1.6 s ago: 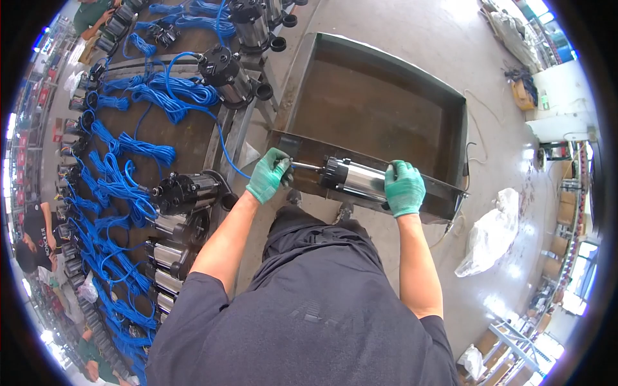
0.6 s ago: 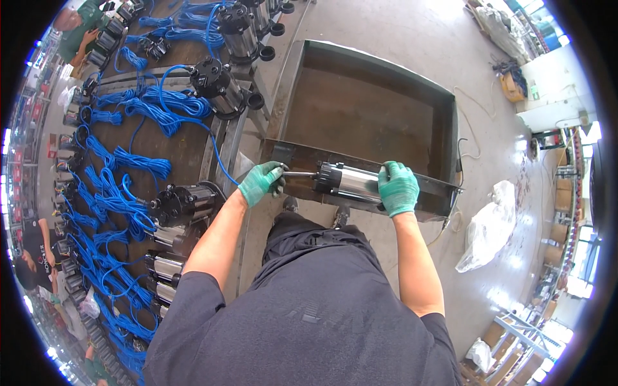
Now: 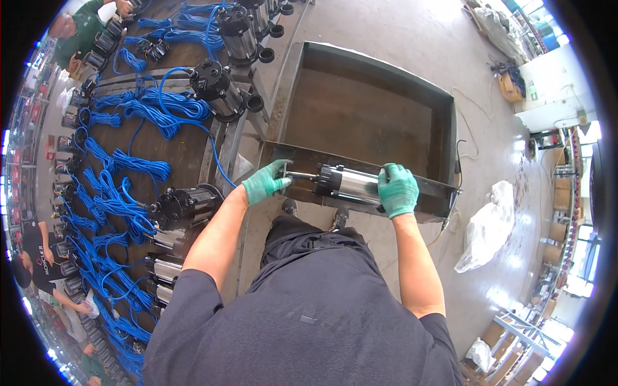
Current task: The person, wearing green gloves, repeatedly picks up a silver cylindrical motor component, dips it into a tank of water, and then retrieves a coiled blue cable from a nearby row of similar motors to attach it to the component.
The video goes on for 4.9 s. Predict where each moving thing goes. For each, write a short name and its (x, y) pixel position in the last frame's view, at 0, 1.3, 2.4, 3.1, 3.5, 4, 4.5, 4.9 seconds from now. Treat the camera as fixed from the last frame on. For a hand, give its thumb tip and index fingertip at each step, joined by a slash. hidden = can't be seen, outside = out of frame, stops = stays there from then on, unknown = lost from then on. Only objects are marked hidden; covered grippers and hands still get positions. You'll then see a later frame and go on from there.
metal tube fitting with T-handle: (298, 175) (300, 173) (302, 169) (301, 172) (288, 171) (287, 169) (278, 168) (289, 171)
left hand: (292, 176)/(294, 165) (293, 173)/(295, 159) (296, 164)/(298, 164) (293, 165)/(291, 170) (279, 178)/(273, 173) (280, 169)/(274, 174) (275, 173)/(276, 158) (278, 169)/(271, 147)

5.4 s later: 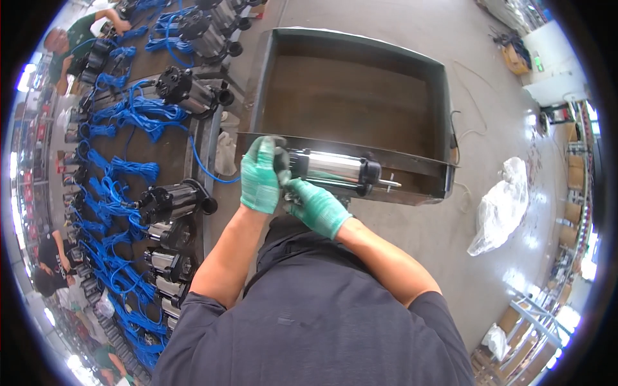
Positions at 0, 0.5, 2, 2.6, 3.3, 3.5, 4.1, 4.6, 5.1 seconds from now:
silver and black pump motor with blue cable: (333, 170) (331, 170) (342, 168) (342, 168) (328, 166) (341, 169) (376, 116) (347, 116) (346, 115)
metal tube fitting with T-handle: (260, 159) (260, 158) (260, 158) (260, 158) (263, 160) (271, 163) (322, 106) (302, 113) (299, 111)
metal air nozzle on hose: (287, 183) (241, 186) (326, 172) (441, 184) (451, 184) stops
left hand: (269, 137)/(283, 145) (240, 142)/(244, 155) (312, 115)/(325, 122) (240, 173)/(235, 170) (232, 191)/(222, 189) (226, 174)/(211, 179) (297, 122)/(292, 123) (296, 122)/(292, 126) (291, 122)/(286, 127)
right hand: (288, 201)/(289, 180) (358, 158)/(360, 152) (322, 198)/(329, 177) (437, 199)/(442, 196) (364, 169)/(363, 156) (386, 165)/(384, 164) (404, 114)/(407, 111) (372, 116)/(373, 105) (395, 127)/(395, 118)

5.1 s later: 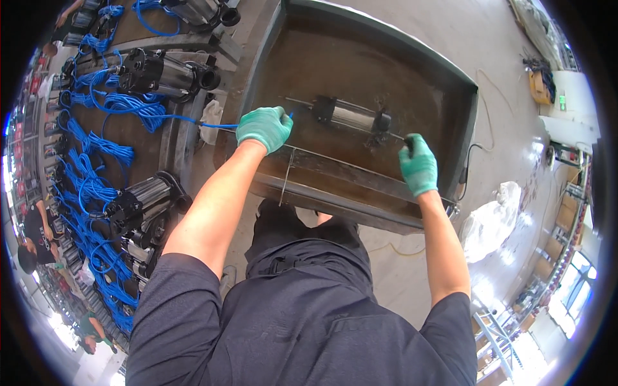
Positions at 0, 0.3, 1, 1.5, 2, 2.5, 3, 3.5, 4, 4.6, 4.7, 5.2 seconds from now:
silver and black pump motor with blue cable: (352, 117) (352, 117) (352, 117) (352, 117) (352, 117) (352, 117) (352, 117) (373, 125) (362, 130) stops
thin metal rod plug: (397, 137) (397, 137) (397, 137) (397, 137) (397, 137) (397, 137) (397, 137) (400, 137) (392, 147) (395, 156) stops
left hand: (286, 117)/(280, 119) (284, 114)/(278, 117) (280, 112)/(273, 116) (278, 112)/(271, 116) (279, 112)/(271, 117) (277, 112)/(270, 114) (286, 111)/(287, 97) (380, 114)/(375, 113) (363, 126)/(357, 123) (350, 130)/(344, 128) (351, 130)/(345, 129) (356, 132)/(348, 131)
right hand: (406, 147)/(409, 137) (422, 164)/(423, 158) (417, 159)/(418, 161) (418, 158)/(418, 161) (418, 158)/(418, 161) (417, 156)/(419, 161) (418, 156)/(418, 160) (415, 154)/(414, 157) unknown

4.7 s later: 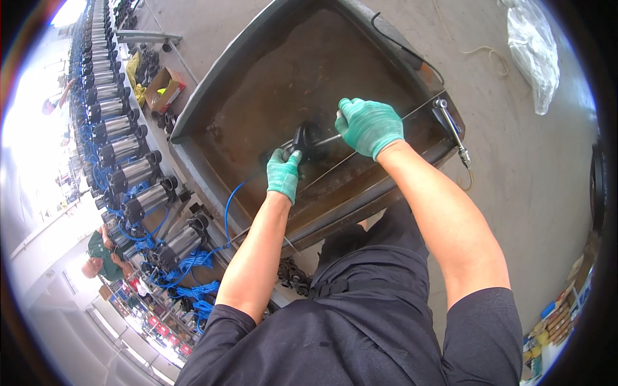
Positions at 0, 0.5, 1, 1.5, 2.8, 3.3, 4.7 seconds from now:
silver and black pump motor with blue cable: (303, 143) (303, 143) (303, 141) (299, 141) (293, 243) stops
metal tube fitting with T-handle: hidden hidden hidden hidden (262, 250) (279, 227) (272, 238)
thin metal rod plug: (328, 140) (328, 139) (329, 140) (325, 139) (363, 192) (372, 178) (378, 183)
left hand: (299, 149)/(293, 155) (300, 148)/(293, 157) (300, 147)/(292, 156) (295, 146)/(287, 156) (345, 222)/(334, 222) (259, 235)/(266, 236) (263, 252)/(256, 241)
right hand: (343, 114)/(350, 112) (344, 113)/(351, 113) (344, 112)/(351, 111) (341, 112)/(350, 111) (364, 180)/(367, 184) (375, 179)/(370, 174) (375, 178)/(370, 176)

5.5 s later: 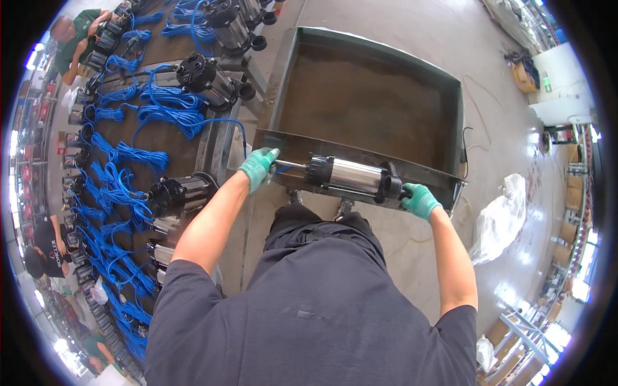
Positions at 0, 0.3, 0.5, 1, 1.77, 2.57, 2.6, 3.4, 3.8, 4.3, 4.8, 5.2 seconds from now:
silver and black pump motor with blue cable: (354, 179) (354, 179) (354, 179) (354, 179) (355, 172) (365, 177) (365, 177) (330, 168) (312, 167) (240, 140) (183, 138) (187, 139)
metal tube fitting with T-handle: (288, 164) (283, 158) (270, 148) (268, 144) stops
thin metal rod plug: (407, 192) (406, 190) (409, 189) (450, 197) hidden hidden hidden hidden hidden hidden hidden hidden
left hand: (279, 150)/(280, 157) (268, 152)/(267, 161) (257, 139)/(259, 153) (256, 187)/(247, 181) (279, 163)/(280, 158) (320, 168)/(329, 153) (320, 168)/(329, 153) (220, 150)/(218, 144) (198, 146)/(206, 136) (155, 144)/(159, 140) (140, 144)/(140, 137) (137, 129)/(137, 116)
right hand: (405, 202)/(398, 190) (399, 198)/(397, 187) (403, 193)/(399, 183) (451, 206)/(454, 202) (401, 180)/(402, 176) (387, 180)/(387, 176) (387, 180)/(388, 176) (377, 177)/(367, 157) (352, 182)/(351, 165) (257, 145)/(264, 132) (184, 127)/(202, 126) (318, 125)/(321, 125)

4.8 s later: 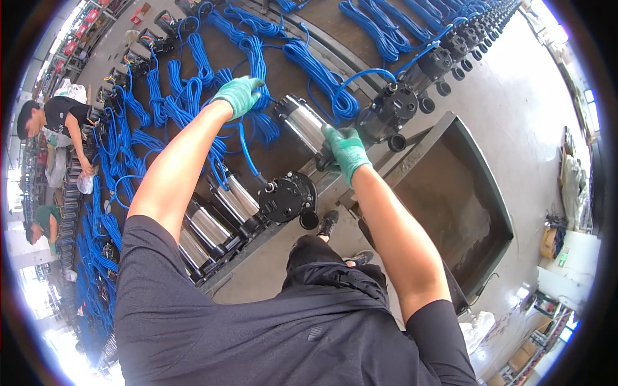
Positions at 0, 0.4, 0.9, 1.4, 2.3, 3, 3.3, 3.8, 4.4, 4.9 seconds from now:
silver and black pump motor with blue cable: (307, 127) (325, 140) (325, 140) (325, 140) (325, 140) (325, 140) (325, 140) (325, 140) (325, 140) hidden
metal water tank cart: (442, 207) (442, 207) (438, 216) (444, 211) (467, 172) (475, 170) (474, 176) (475, 173) (475, 167) (483, 168)
left hand: (257, 93)/(259, 84) (344, 124)/(346, 104) (420, 204)/(405, 201) (420, 184)/(405, 183) (463, 140)/(449, 140) (465, 138)/(452, 138) (460, 135)/(447, 133) (459, 134)/(446, 130) (386, 145)/(386, 149) (366, 67)/(376, 85)
right hand: (327, 125)/(336, 134) (427, 216)/(426, 214) (457, 268)/(455, 271) (463, 255)/(459, 261) (500, 211)/(494, 218) (500, 207)/(496, 213) (498, 206)/(493, 212) (497, 205)/(493, 211) (497, 206)/(494, 212) (500, 219)/(492, 216)

